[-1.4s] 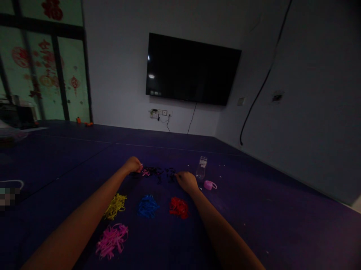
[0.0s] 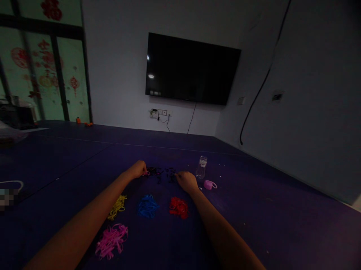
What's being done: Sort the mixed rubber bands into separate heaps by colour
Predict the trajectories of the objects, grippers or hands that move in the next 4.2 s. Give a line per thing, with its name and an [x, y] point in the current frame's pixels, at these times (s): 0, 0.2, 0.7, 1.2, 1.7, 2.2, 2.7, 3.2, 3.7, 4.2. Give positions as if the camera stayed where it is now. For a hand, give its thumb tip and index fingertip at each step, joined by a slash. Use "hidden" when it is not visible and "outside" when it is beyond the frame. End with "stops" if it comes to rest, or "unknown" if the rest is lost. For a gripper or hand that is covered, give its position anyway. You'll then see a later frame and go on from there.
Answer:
small bunch of pink rubber bands: [145, 173] [146, 172] [146, 172] [144, 168] [136, 187] [116, 230] [113, 233] hidden hidden hidden
left hand: [149, 173]/[147, 174] [149, 175]/[147, 174] [149, 175]/[148, 173] [149, 168]/[147, 168] [144, 162]/[146, 165] [112, 229]/[116, 237] [101, 236]/[117, 238] [114, 219]/[117, 222] [148, 164]/[149, 166] [147, 176]/[145, 175]

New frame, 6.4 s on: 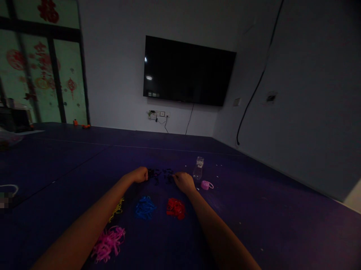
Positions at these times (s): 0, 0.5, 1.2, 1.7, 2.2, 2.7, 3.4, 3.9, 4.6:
left hand: [150, 180]/[149, 179] [151, 175]/[149, 175] [149, 180]/[148, 178] [146, 175]/[145, 174] [144, 177]/[143, 175] unknown

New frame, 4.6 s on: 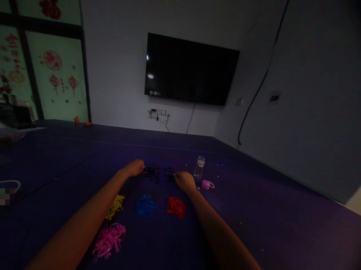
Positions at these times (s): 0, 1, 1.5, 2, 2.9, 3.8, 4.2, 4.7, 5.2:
pink rubber band: hidden [134, 191] [134, 191] [134, 191] [136, 189] [115, 231] hidden hidden hidden
left hand: [145, 170]/[144, 169] [113, 225]/[114, 233] [105, 235]/[113, 236] [106, 233]/[108, 240] [135, 190]/[136, 192] [109, 228]/[109, 240] [126, 180]/[128, 186] [146, 167]/[145, 169] [145, 174]/[144, 172]

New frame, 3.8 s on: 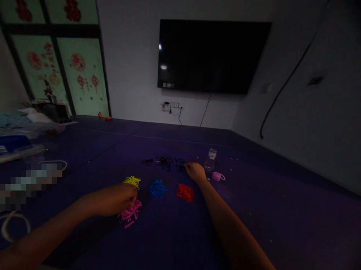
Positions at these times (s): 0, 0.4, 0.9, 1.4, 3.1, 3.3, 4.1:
left hand: [130, 201]/[130, 209] [142, 166]/[144, 170] [159, 157]/[158, 158] [159, 163]/[157, 161] [128, 198]/[126, 207] [134, 183]/[133, 189] [166, 161]/[171, 161]

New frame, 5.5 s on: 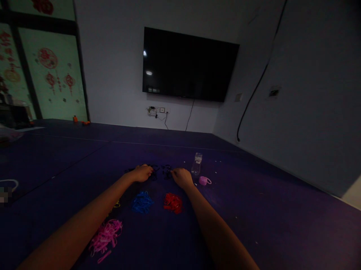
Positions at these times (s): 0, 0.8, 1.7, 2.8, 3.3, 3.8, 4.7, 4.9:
left hand: [149, 175]/[154, 176] [146, 170]/[149, 167] [142, 165]/[144, 167] [145, 170]/[140, 172] unknown

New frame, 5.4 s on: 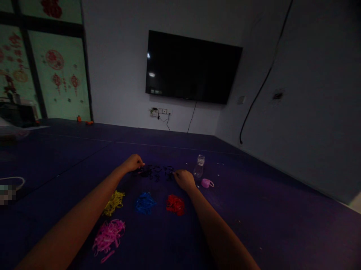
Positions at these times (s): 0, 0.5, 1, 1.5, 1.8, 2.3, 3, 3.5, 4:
pink rubber band: [144, 165] [143, 166] [143, 168] [142, 169] [147, 166] [155, 162] [111, 219] [107, 224] hidden
left hand: [145, 165]/[141, 169] [143, 170]/[141, 170] [142, 172]/[141, 172] [144, 169]/[142, 169] [147, 167]/[144, 170] [155, 162]/[152, 165] [103, 223]/[107, 229] [102, 228]/[103, 239] [98, 227]/[103, 234]
right hand: [174, 174]/[175, 177] [174, 173]/[175, 177] [174, 174]/[175, 177] [174, 174]/[175, 177] [174, 173]/[174, 176] [168, 174]/[166, 173] [171, 173]/[172, 176] stops

